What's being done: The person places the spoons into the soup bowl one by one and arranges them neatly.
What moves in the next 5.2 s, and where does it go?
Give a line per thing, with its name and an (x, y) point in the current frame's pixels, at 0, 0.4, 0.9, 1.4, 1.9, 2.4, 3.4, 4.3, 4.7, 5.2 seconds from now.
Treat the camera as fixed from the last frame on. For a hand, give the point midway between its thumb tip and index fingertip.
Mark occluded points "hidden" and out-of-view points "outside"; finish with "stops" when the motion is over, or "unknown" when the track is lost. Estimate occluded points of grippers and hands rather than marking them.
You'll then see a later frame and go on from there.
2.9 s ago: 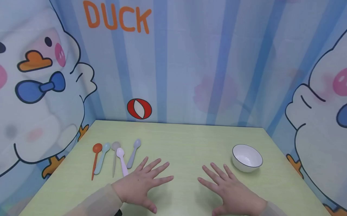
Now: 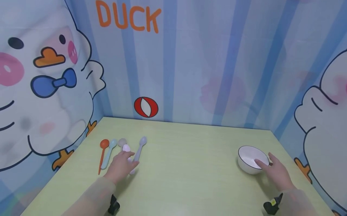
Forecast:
white bowl with dark rim: (253, 160) (253, 160) (253, 159) (247, 159) (236, 159) (224, 160) (206, 162) (195, 164) stops
lavender plastic spoon: (139, 151) (139, 151) (140, 151) (141, 151) (144, 153) (149, 154) (161, 153) (169, 154) stops
left hand: (139, 154) (142, 151) (142, 152) (141, 154) (143, 155) (146, 157) (156, 155) (162, 155) (162, 153) (162, 150)
right hand: (256, 151) (254, 152) (252, 154) (247, 155) (237, 155) (225, 155) (210, 155) (199, 158) stops

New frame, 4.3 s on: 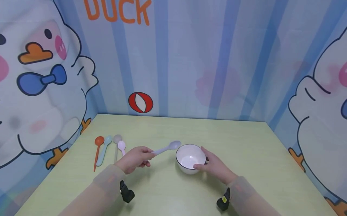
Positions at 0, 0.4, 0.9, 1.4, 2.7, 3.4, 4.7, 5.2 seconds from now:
lavender plastic spoon: (164, 149) (164, 150) (163, 150) (165, 147) (170, 144) (174, 148) (181, 151) (182, 152)
left hand: (157, 151) (157, 149) (157, 145) (156, 140) (161, 133) (167, 134) (177, 135) (173, 134)

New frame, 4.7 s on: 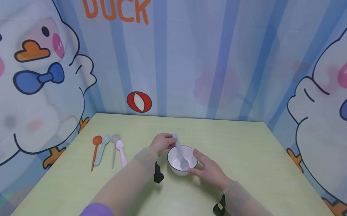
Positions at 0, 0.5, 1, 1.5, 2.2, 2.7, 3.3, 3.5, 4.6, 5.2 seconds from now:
pink plastic spoon: (123, 155) (123, 155) (123, 155) (123, 155) (123, 155) (124, 155) (127, 155) (128, 154) (133, 155) (132, 154)
left hand: (176, 135) (172, 134) (162, 135) (144, 138) (126, 146) (127, 154) (129, 154) (130, 153) (127, 162) (127, 159)

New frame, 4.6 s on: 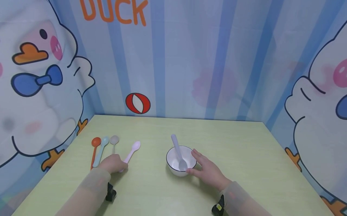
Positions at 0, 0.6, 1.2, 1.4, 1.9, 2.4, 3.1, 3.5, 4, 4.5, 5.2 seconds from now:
pink plastic spoon: (130, 155) (129, 154) (127, 152) (127, 151) (126, 147) (125, 147) (125, 148) (126, 145) (131, 142) (139, 140) (159, 143)
left hand: (126, 163) (126, 160) (124, 156) (123, 153) (122, 146) (120, 143) (117, 141) (118, 138) (123, 135) (131, 132) (151, 132)

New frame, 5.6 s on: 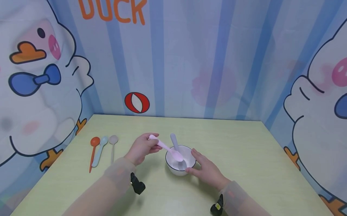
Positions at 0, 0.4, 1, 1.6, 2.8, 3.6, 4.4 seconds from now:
pink plastic spoon: (166, 148) (171, 151) (173, 153) stops
left hand: (160, 135) (165, 137) (167, 138) (169, 136) (155, 136) (137, 142) (117, 144)

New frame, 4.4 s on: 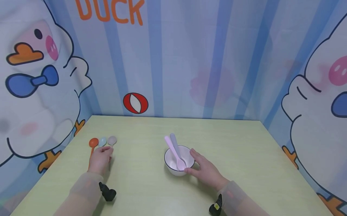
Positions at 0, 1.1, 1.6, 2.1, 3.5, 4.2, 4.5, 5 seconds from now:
gray round-headed spoon: (112, 145) hidden hidden (117, 149) (120, 144) (120, 147) stops

